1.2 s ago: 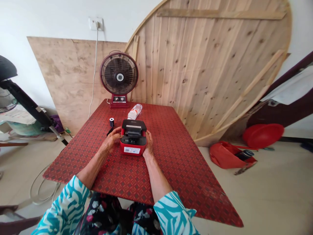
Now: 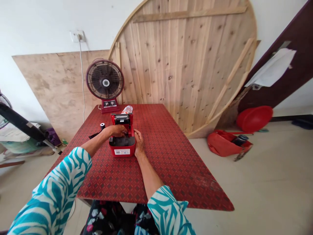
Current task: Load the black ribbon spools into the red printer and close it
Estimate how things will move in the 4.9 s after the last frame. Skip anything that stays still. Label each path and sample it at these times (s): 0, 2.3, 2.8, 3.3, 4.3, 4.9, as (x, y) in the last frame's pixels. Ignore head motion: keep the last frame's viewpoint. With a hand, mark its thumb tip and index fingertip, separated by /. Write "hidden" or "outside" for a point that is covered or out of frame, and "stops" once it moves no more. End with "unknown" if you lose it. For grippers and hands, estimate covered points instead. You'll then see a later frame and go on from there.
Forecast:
black ribbon spool with white core: (103, 127) hidden (117, 129) (122, 131) (123, 131) (124, 135)
black ribbon spool with white core: (123, 135) hidden (94, 130) stops

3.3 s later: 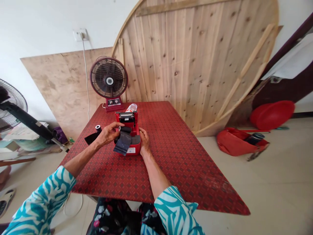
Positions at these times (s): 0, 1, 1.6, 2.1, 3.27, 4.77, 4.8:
black ribbon spool with white core: (125, 130) (126, 130) (127, 134) (128, 136) (122, 133) stops
left hand: (120, 133)/(123, 128) (120, 133)/(127, 131) (117, 133)/(128, 131) (128, 144)/(128, 143) (125, 149)/(128, 150) (115, 135)/(116, 130) (116, 136)/(116, 130)
right hand: (140, 131)/(138, 129) (139, 131)/(137, 128) (139, 131)/(138, 129) (139, 132)/(138, 129) (141, 117)/(137, 120) (143, 131)/(141, 127) (143, 131)/(141, 127)

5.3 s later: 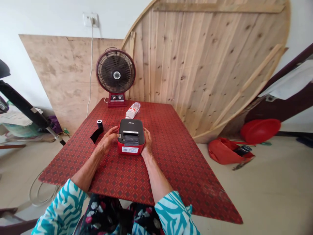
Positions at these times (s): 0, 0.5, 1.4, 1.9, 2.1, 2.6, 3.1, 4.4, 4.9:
black ribbon spool with white core: (130, 131) (130, 131) (134, 128) (134, 128) (135, 128) (116, 114) (117, 115) (113, 121) (113, 121)
black ribbon spool with white core: (100, 124) (100, 124) (100, 124) (100, 124) (100, 124) (100, 124) (100, 124) (101, 124) (131, 128)
left hand: (120, 135)/(120, 127) (120, 135)/(121, 127) (131, 131)/(133, 130) (132, 130)/(132, 129) (132, 130)/(132, 129) (115, 116)/(112, 114) (116, 117)/(116, 114) (104, 126)/(102, 122) (130, 131)/(133, 129)

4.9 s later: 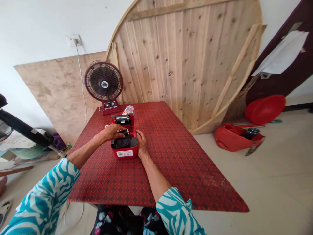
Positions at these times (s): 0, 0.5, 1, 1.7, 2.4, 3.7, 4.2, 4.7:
black ribbon spool with white core: (123, 133) (124, 136) (124, 138) (122, 140) hidden hidden hidden hidden
left hand: (124, 136)/(126, 133) (126, 135)/(128, 134) (123, 140)/(124, 140) (123, 150)/(124, 150) (122, 154)/(124, 151) (114, 143)/(116, 131) stops

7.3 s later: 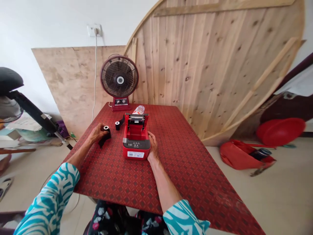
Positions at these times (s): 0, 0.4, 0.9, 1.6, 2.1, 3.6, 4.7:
black ribbon spool with white core: (117, 125) (117, 125) (114, 120) (136, 133) (135, 134) (135, 132) (132, 121)
left hand: (107, 132)/(105, 129) (115, 126)/(115, 121) (112, 121)/(112, 119) (133, 133)/(134, 130) (131, 134)/(133, 131) (135, 133)/(140, 131) (133, 123)/(129, 117)

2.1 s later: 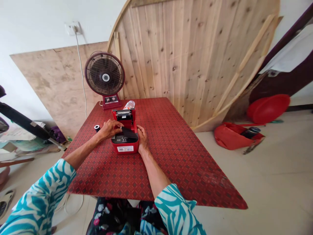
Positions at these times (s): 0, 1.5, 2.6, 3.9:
black ribbon spool with white core: (125, 130) (125, 129) (114, 118) (122, 135)
left hand: (121, 130)/(123, 127) (125, 129)/(130, 126) (115, 119)/(112, 114) (110, 134)/(112, 132)
right hand: (138, 129)/(136, 126) (138, 129)/(136, 126) (138, 129)/(136, 126) (128, 138)/(127, 128)

